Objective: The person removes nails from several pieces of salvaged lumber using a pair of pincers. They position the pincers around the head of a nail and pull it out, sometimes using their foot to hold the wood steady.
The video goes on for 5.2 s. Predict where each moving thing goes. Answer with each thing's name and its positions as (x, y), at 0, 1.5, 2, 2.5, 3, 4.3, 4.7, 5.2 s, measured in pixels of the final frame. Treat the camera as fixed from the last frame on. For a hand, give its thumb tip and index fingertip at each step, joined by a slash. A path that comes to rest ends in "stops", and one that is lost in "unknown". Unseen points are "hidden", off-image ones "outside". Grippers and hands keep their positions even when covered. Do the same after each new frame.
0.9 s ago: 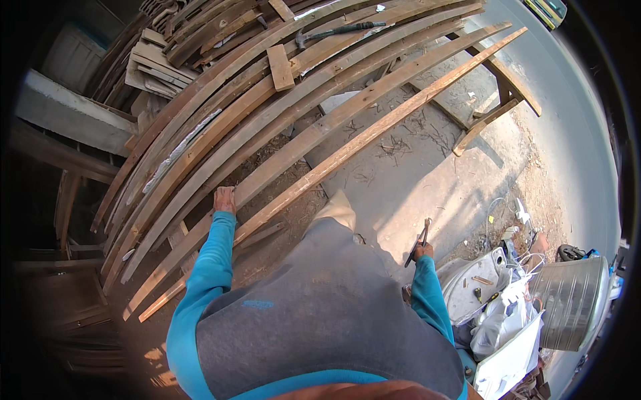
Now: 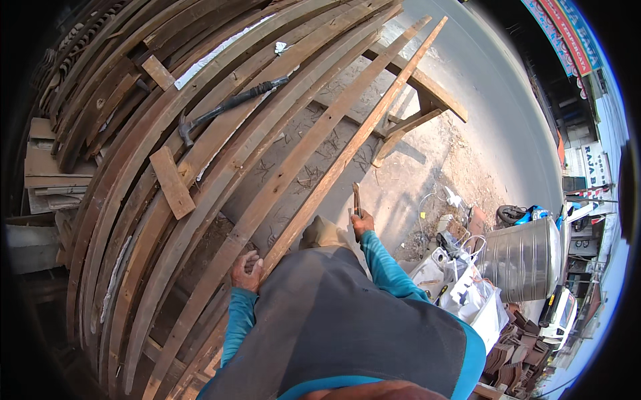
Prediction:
metal pincers: (357, 203) (381, 143) (379, 147) (385, 140) (375, 91) (354, 94) (322, 104) (293, 78)
long light-brown wooden plank: (339, 165) (272, 245) (309, 216) (326, 196) (315, 121) hidden hidden (180, 116)
short wooden block: (172, 182) (172, 182) (172, 182) (172, 182) (172, 182) (172, 182) (169, 178) (133, 167)
left hand: (260, 261)/(254, 252) (235, 292)/(237, 289) (247, 285)/(252, 279) (253, 276)/(255, 275) (167, 301)/(163, 295) (210, 218)/(200, 219) (188, 196)/(159, 200) (142, 183)/(119, 182)
right hand: (353, 215)/(353, 214) (380, 112)/(376, 114) (366, 137)/(364, 143) (373, 123)/(373, 129) (366, 74)/(360, 76) (343, 78)/(342, 89) (304, 102)/(305, 103) (279, 89)/(290, 86)

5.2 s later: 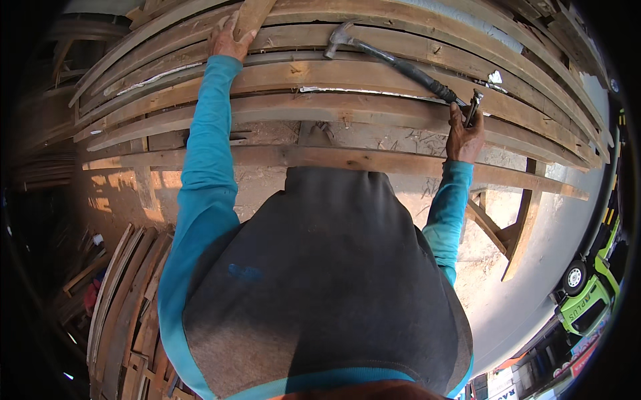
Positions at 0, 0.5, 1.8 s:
metal pincers: (471, 112) (456, 102) (482, 178)
long grey wooden plank: (335, 105) (335, 105) (307, 152)
left hand: (250, 34)/(227, 15) (287, 131)/(285, 130) (254, 141)/(252, 147)
right hand: (451, 105)/(461, 111) (452, 106)/(463, 99) (497, 151)/(493, 154)

